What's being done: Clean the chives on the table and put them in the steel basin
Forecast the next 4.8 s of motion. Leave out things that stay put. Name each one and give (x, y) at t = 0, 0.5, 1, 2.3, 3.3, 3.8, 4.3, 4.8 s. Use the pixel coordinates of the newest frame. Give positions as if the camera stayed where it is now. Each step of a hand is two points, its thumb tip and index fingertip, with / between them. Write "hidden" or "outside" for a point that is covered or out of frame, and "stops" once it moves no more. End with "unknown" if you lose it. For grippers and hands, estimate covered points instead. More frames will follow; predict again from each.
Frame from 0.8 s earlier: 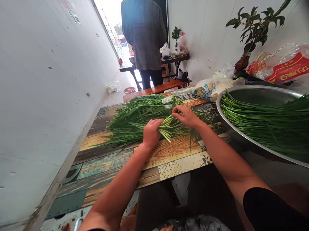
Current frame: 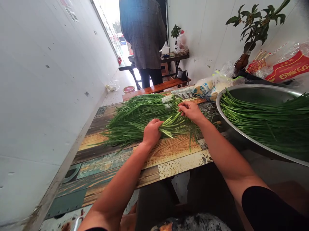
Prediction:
bunch of green chives: (158, 127) (157, 126) (152, 126) (157, 127) stops
left hand: (159, 128)/(165, 124) (158, 124)/(161, 120) (154, 120)/(155, 116) (162, 125)/(163, 120) (163, 126)/(165, 122) (163, 126)/(165, 123) (162, 125)/(165, 122) (161, 124)/(162, 123)
right hand: (180, 106)/(178, 106) (174, 119)/(173, 119) (171, 117)/(169, 118) (170, 114)/(169, 115) (170, 116)/(168, 118) (182, 105)/(184, 112) (171, 118)/(169, 117) (173, 106)/(171, 109)

